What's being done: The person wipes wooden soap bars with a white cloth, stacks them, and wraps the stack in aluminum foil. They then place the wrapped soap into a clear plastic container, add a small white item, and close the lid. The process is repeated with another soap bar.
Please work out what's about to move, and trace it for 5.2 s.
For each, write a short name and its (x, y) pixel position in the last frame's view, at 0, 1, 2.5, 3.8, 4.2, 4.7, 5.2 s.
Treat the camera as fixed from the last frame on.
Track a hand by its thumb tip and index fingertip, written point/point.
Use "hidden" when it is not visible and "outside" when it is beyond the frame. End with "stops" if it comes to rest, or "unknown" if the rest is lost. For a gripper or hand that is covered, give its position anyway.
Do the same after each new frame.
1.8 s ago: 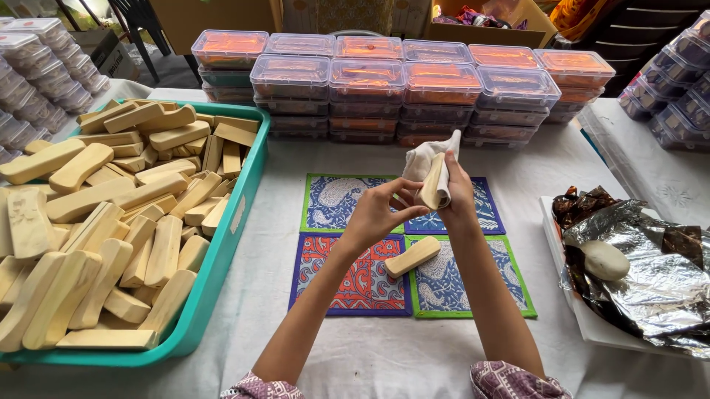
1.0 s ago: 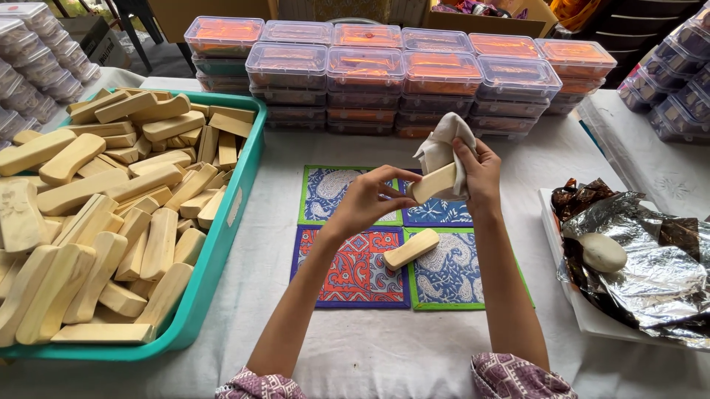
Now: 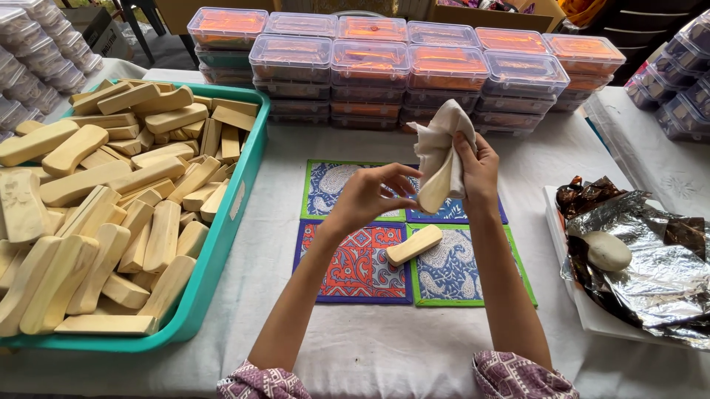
white cloth: (443, 135) (429, 168) (417, 155) (414, 154) (424, 139) (429, 138) (411, 154)
pale wooden soap bar: (436, 185) hidden (405, 159) (394, 135) (410, 164) (429, 182) (404, 163)
pale wooden soap bar: (414, 245) (396, 224) stops
left hand: (415, 205)/(420, 173) (383, 236)/(380, 203) (415, 188)/(389, 130) (414, 183)/(396, 139) (397, 167)/(397, 146) (429, 216)/(431, 147) (397, 183)/(391, 134)
right hand: (460, 134)/(451, 133) (446, 146)/(432, 153) (431, 145)/(418, 156) (424, 144)/(405, 144) (434, 143)/(426, 143) (443, 140)/(428, 136) (423, 148)/(411, 152)

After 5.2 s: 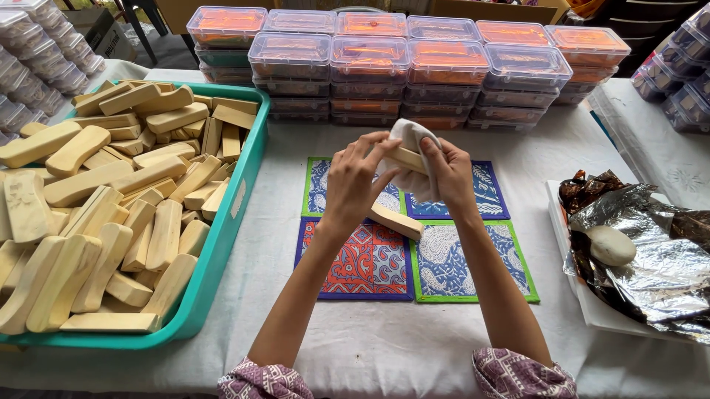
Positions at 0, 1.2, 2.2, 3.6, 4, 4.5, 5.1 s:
white cloth: (414, 150) (400, 148) (392, 189) (266, 201) stops
pale wooden soap bar: (407, 158) (382, 143) (432, 218) (421, 206) (419, 191) (413, 192) (412, 197)
pale wooden soap bar: (395, 222) (395, 222) (395, 222) (396, 221) (396, 203) stops
left hand: (400, 178)/(394, 129) (404, 180)/(366, 129) (387, 175)/(378, 157) (373, 220)/(374, 202) (391, 203)/(396, 184) (399, 192)/(400, 165) (398, 194)/(393, 155)
right hand: (426, 143)/(414, 148) (403, 155)/(397, 144) (403, 161)/(395, 166) (418, 214)/(420, 194) (407, 201)/(413, 178) (404, 193)/(406, 167) (408, 201)/(404, 173)

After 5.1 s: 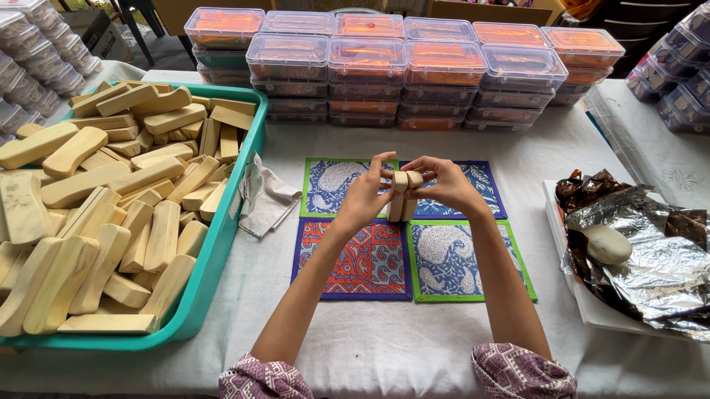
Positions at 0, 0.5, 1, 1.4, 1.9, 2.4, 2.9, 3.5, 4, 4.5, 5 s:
pale wooden soap bar: (412, 194) (409, 196) (412, 197) (412, 185) (415, 220) stops
pale wooden soap bar: (397, 196) (396, 196) (399, 198) (402, 181) (410, 209) stops
left hand: (397, 192)/(392, 153) (395, 196)/(387, 151) (399, 199)/(391, 153) (403, 214)/(390, 153) (399, 225)/(403, 184) (388, 228)/(397, 199) (385, 226)/(394, 196) (385, 224)/(394, 197) (390, 227)/(393, 197) (387, 224)/(391, 200) (386, 223)/(390, 199)
right hand: (407, 198)/(403, 171) (405, 199)/(400, 172) (406, 201)/(399, 172) (411, 187)/(407, 160) (431, 223)/(418, 199) (432, 224)/(427, 197) (430, 227)/(424, 197) stops

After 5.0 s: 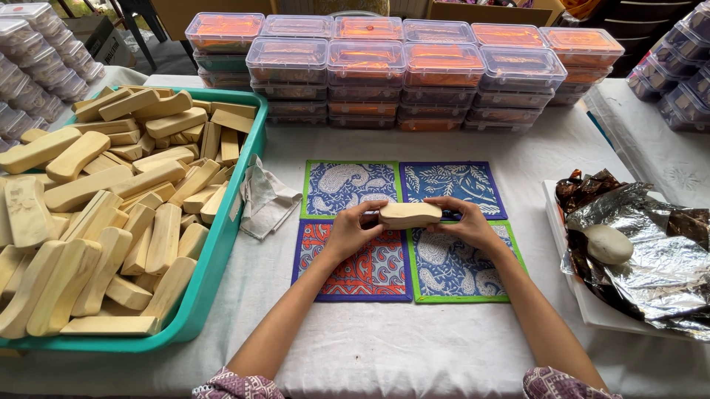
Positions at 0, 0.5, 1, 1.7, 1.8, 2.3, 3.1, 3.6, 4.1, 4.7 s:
silver and copper foil sheet: (649, 252) (649, 252) (649, 252) (649, 252) (649, 252) (649, 252) (652, 254) (657, 225) (575, 210) (413, 180)
left hand: (384, 226)/(387, 202) (385, 227)/(389, 204) (386, 229)/(389, 199) (395, 233)/(385, 197) (394, 229)/(386, 197) (391, 221)/(386, 199) (389, 223)/(384, 203) (390, 223)/(387, 203) (389, 220)/(384, 200) (372, 210)/(341, 177)
right hand: (428, 233)/(424, 202) (432, 229)/(428, 200) (433, 233)/(428, 202) (438, 221)/(434, 195) (454, 200)/(449, 181) (625, 206)/(644, 196) (642, 247)/(678, 235) (672, 217)/(692, 221) unknown

